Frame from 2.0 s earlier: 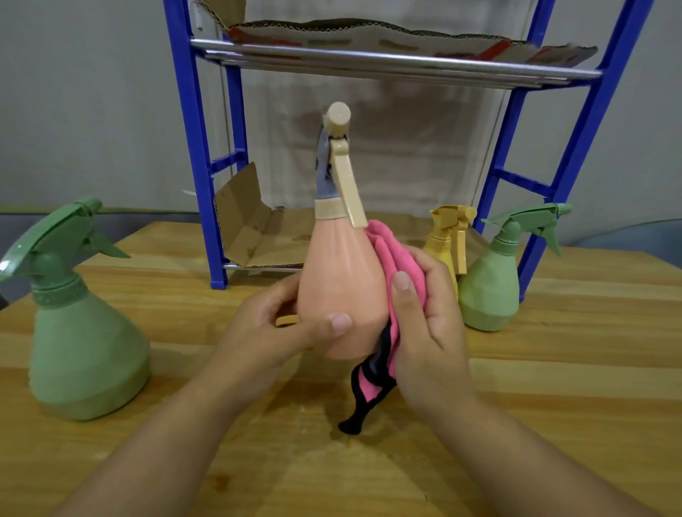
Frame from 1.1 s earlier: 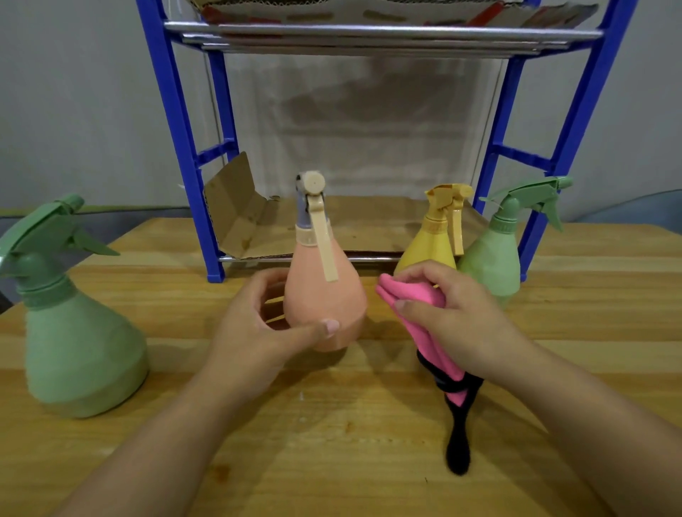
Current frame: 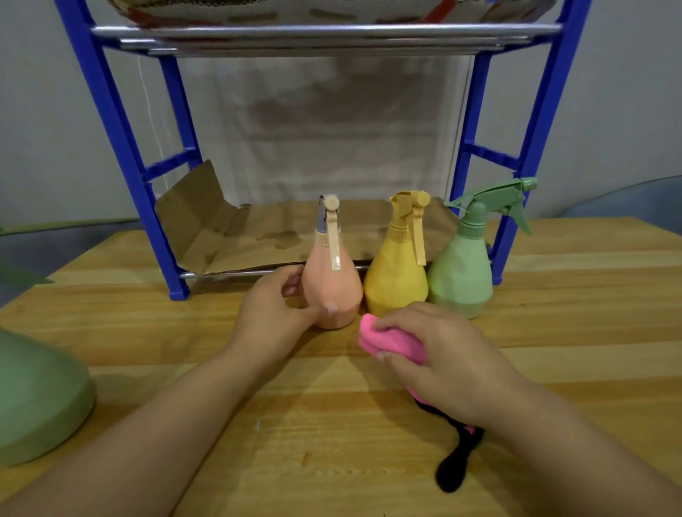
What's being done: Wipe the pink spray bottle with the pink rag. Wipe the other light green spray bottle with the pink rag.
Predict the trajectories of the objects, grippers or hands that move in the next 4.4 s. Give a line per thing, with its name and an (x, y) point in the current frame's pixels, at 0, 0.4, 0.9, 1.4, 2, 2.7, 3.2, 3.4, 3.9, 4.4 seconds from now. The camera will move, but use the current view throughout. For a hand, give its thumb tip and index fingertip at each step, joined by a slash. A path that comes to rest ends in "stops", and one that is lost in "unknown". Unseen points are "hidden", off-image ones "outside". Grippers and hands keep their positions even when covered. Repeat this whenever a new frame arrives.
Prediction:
pink spray bottle: (331, 271) (236, 277) stops
pink rag with black trim: (403, 350) (400, 356) (331, 437) (183, 496) (139, 381) (100, 309) (119, 304) (154, 309) (94, 332) (104, 344)
light green spray bottle: (27, 378) (27, 378) (27, 378) (27, 378) (17, 364) (124, 333) (120, 354) (120, 355) (111, 360) (102, 365)
left hand: (337, 309)/(311, 265) (308, 308)/(299, 302) (182, 454)/(179, 443) outside outside (104, 330)/(107, 277) (81, 347)/(93, 293) (78, 356)/(86, 302) (66, 353)/(70, 303) (60, 338)/(73, 295)
right hand: (373, 352)/(361, 316) (371, 355)/(361, 321) (295, 447)/(277, 395) (128, 501)/(118, 430) (104, 367)/(97, 314) (101, 310)/(80, 263) (113, 274)/(93, 222) (138, 277)/(135, 230) (75, 315)/(77, 263) (87, 328)/(85, 281)

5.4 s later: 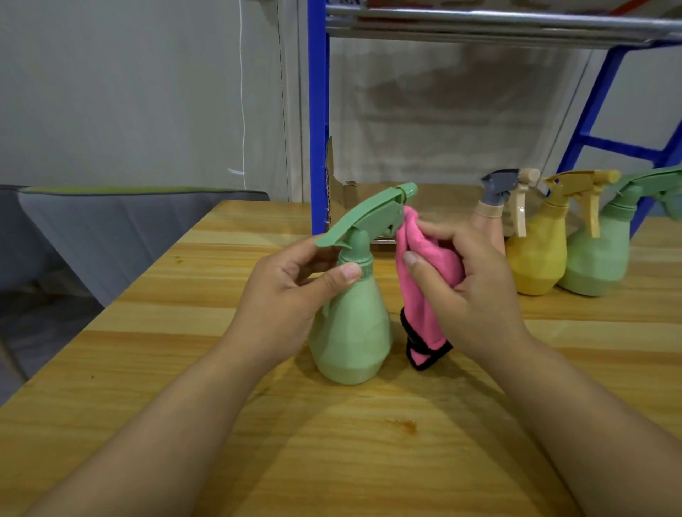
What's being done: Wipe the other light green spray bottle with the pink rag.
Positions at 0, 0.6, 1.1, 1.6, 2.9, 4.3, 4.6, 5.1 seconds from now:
pink rag with black trim: (424, 290) (422, 294) (407, 292) (431, 295) (409, 242) (406, 302) (423, 296) (417, 278)
light green spray bottle: (353, 301) (334, 289) (329, 286) (323, 279) (371, 288) (362, 289) (369, 288) (371, 269)
left hand: (363, 269)/(369, 241) (329, 249)/(327, 232) (336, 256)/(323, 226) (328, 231)/(300, 195) (352, 230)/(356, 216) (363, 250)/(362, 204) (369, 303)/(349, 227) (385, 322)/(373, 250)
right hand: (405, 253)/(409, 217) (399, 259)/(401, 220) (387, 257)/(385, 221) (416, 257)/(411, 224) (395, 226)/(407, 185) (389, 260)/(387, 248) (402, 271)/(397, 241) (401, 253)/(405, 211)

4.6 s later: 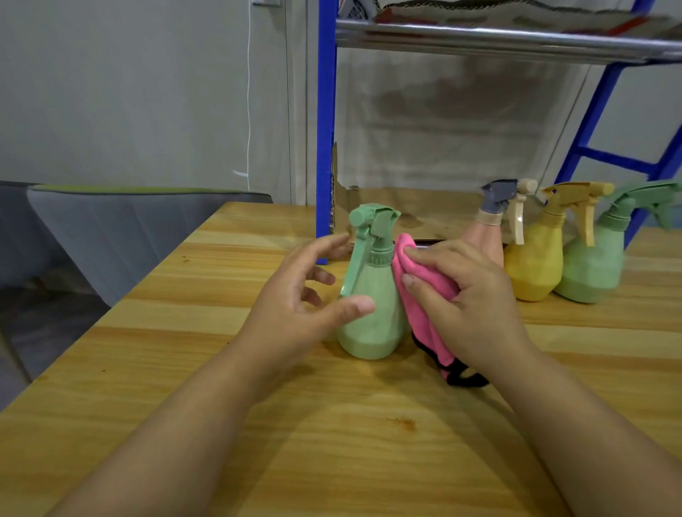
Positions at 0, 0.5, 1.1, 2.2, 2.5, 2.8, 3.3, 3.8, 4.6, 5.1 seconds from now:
pink rag with black trim: (424, 298) (419, 281) (409, 260) (396, 259) (432, 268) (428, 267) (422, 263) (431, 281) (426, 285) (414, 261)
light green spray bottle: (373, 290) (374, 271) (373, 227) (362, 215) (383, 227) (388, 226) (376, 221) (381, 237) (389, 239) (382, 229)
left hand: (374, 304)/(355, 231) (387, 322)/(377, 254) (378, 287)/(362, 224) (367, 275)/(349, 212) (376, 293)/(363, 223) (380, 299)/(362, 217) (361, 276)/(351, 227) (369, 303)/(358, 236) (360, 282)/(354, 221) (367, 289)/(360, 228)
right hand: (404, 275)/(400, 246) (404, 258)/(408, 217) (407, 235)/(400, 192) (397, 251)/(395, 203) (429, 223)/(413, 200) (429, 229)/(419, 191) (420, 229)/(409, 183) (425, 228)/(409, 201) (429, 237)/(420, 194) (412, 237)/(418, 183)

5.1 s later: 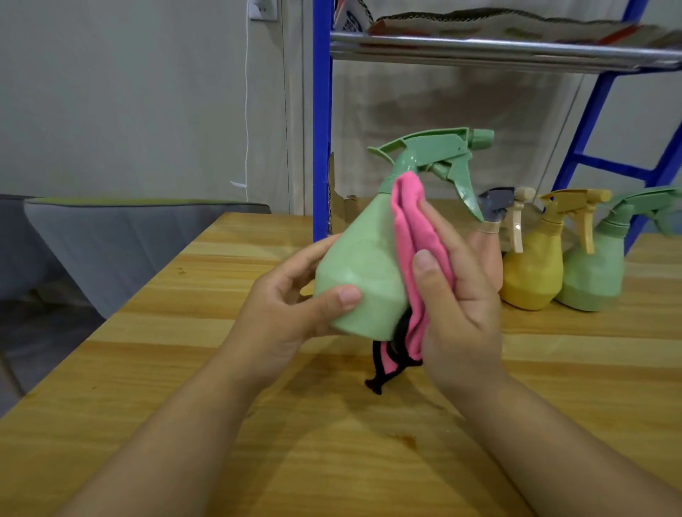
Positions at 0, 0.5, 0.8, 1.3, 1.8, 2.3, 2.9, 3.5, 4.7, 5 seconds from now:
pink rag with black trim: (411, 272) (411, 269) (422, 282) (421, 288) (427, 293) (409, 295) (409, 295) (419, 302) (394, 276) (422, 304)
light green spray bottle: (378, 240) (376, 237) (385, 234) (379, 245) (382, 252) (343, 218) (346, 212) (351, 217) (353, 202) (378, 215)
left hand: (363, 302)/(357, 238) (367, 301)/(352, 237) (348, 284)/(364, 252) (357, 298)/(369, 261) (371, 311)/(374, 261) (338, 273)/(330, 235) (340, 263)/(333, 227) (360, 272)/(337, 222) (358, 279)/(347, 236) (348, 273)/(351, 240)
right hand: (409, 248)/(414, 193) (411, 256)/(409, 202) (425, 247)/(420, 200) (418, 251)/(410, 205) (422, 246)/(410, 209) (410, 249)/(407, 202) (406, 252)/(404, 200) (422, 244)/(403, 200) (392, 277)/(394, 216) (428, 245)/(407, 214)

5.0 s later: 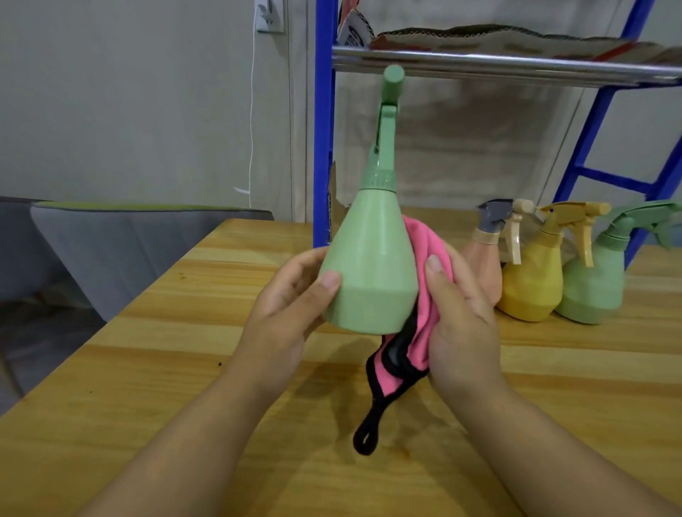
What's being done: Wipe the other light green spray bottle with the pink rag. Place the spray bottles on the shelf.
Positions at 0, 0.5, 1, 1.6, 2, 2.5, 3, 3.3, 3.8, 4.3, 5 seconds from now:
pink rag with black trim: (418, 314) (417, 304) (469, 337) (490, 335) (484, 338) (525, 380) (624, 446) (628, 475) (609, 467) outside outside
light green spray bottle: (374, 226) (363, 253) (384, 263) (396, 274) (403, 266) stops
left hand: (344, 283)/(349, 249) (385, 337)/(364, 261) (405, 330)/(370, 259) (415, 313)/(379, 257) (420, 304)/(378, 253) (455, 326)/(435, 288) (637, 411)/(636, 405) (620, 456)/(679, 477) outside/(655, 507) outside outside
right hand: (424, 256)/(404, 225) (418, 260)/(397, 229) (435, 283)/(421, 297) (476, 327)/(457, 291) (465, 351)/(467, 319) (540, 366)/(523, 292) (672, 439)/outside outside outside/(627, 455) outside outside

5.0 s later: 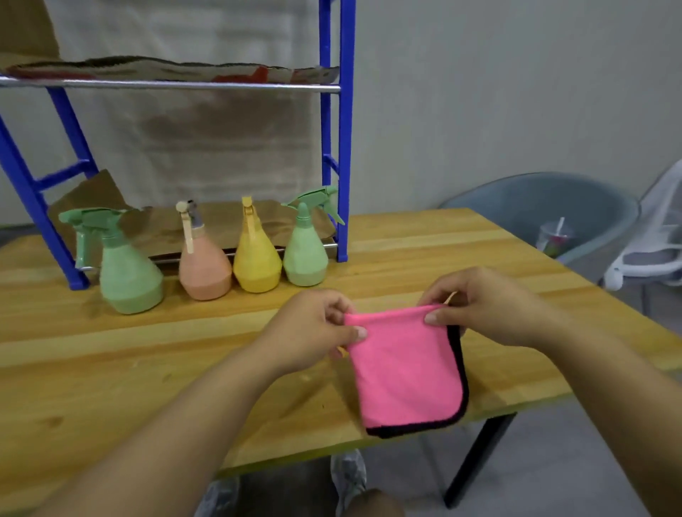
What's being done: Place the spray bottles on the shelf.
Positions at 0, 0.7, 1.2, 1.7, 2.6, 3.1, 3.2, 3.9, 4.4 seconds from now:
pink rag with black trim: (407, 370) (391, 347) (391, 347) (391, 347) (391, 347) (391, 347) (391, 347) hidden hidden
light green spray bottle: (306, 245) (306, 245) (303, 242) (317, 249) (335, 261) (337, 259) (337, 241) outside outside
yellow spray bottle: (256, 253) (256, 253) (256, 252) (265, 256) (273, 274) (272, 272) (273, 260) outside (100, 11)
left hand: (364, 335)/(358, 324) (312, 287)/(301, 286) (257, 263)/(232, 230) (268, 252)/(245, 223) (281, 269)/(254, 246) (283, 278)/(257, 243) (285, 270)/(263, 232) outside (116, 0)/outside
right hand: (423, 318)/(417, 316) (359, 278)/(357, 273) (283, 242)/(312, 225) (308, 249)/(320, 224) (328, 263)/(325, 242) (321, 258)/(332, 233) (322, 246)/(332, 225) outside outside

